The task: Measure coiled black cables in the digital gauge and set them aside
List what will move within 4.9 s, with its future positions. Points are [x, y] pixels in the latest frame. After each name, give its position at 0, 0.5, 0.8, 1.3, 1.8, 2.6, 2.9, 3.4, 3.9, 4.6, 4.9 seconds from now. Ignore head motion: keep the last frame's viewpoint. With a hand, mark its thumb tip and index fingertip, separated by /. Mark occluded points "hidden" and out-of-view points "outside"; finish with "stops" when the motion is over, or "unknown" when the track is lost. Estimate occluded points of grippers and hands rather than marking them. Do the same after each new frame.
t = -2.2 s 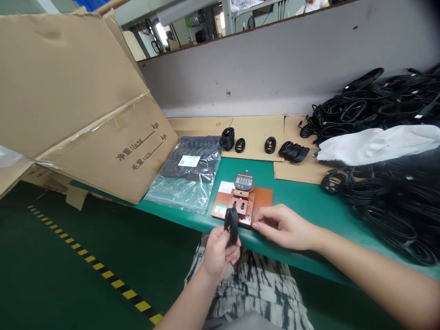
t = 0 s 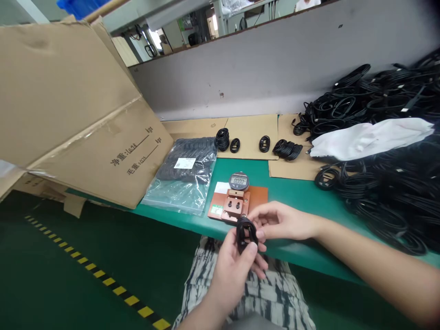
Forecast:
coiled black cable: [246, 235] [250, 243] [253, 244] [255, 240] [262, 240] [262, 245] [262, 248] [244, 242] [227, 227] [228, 227] [229, 224]
left hand: [255, 241]/[255, 233] [265, 247]/[260, 241] [264, 255]/[263, 241] [266, 259]/[265, 238] [253, 249]/[246, 229] [257, 245]/[264, 253] [256, 248]/[263, 258] [244, 240]/[244, 260] [230, 230]/[233, 251] [232, 228]/[233, 249] [233, 225]/[235, 246]
right hand: [259, 238]/[245, 229] [261, 251]/[249, 239] [262, 245]/[254, 236] [265, 236]/[262, 231] [256, 231]/[256, 233] [258, 235]/[256, 235] [257, 233]/[258, 234] [253, 228]/[257, 232] [249, 222]/[255, 229] stops

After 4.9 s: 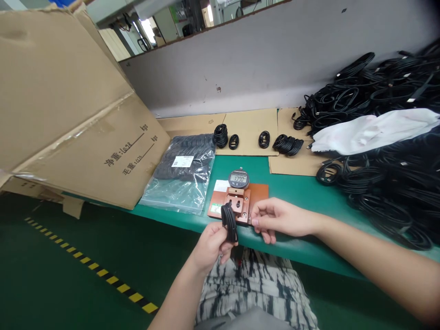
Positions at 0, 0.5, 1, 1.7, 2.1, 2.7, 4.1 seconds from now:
coiled black cable: [229, 223] [229, 222] [228, 223] [228, 222] [228, 222] [261, 258] [253, 229]
left hand: [233, 224]/[235, 245] [232, 224]/[233, 243] [232, 224]/[233, 243] [231, 223]/[233, 243] [232, 223]/[233, 242] [271, 260]/[277, 293] [244, 243]/[251, 238]
right hand: [250, 222]/[256, 227] [250, 222]/[256, 227] [250, 223]/[256, 227] [249, 223]/[256, 227] [249, 223]/[256, 227] [280, 259]/[258, 255] [260, 226]/[255, 230]

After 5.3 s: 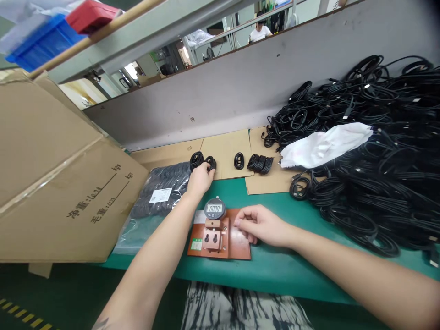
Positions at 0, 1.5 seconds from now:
coiled black cable: [210, 162] [198, 164]
coiled black cable: [239, 161] [231, 224]
right hand: [233, 223]/[238, 230] [238, 235]/[227, 227]

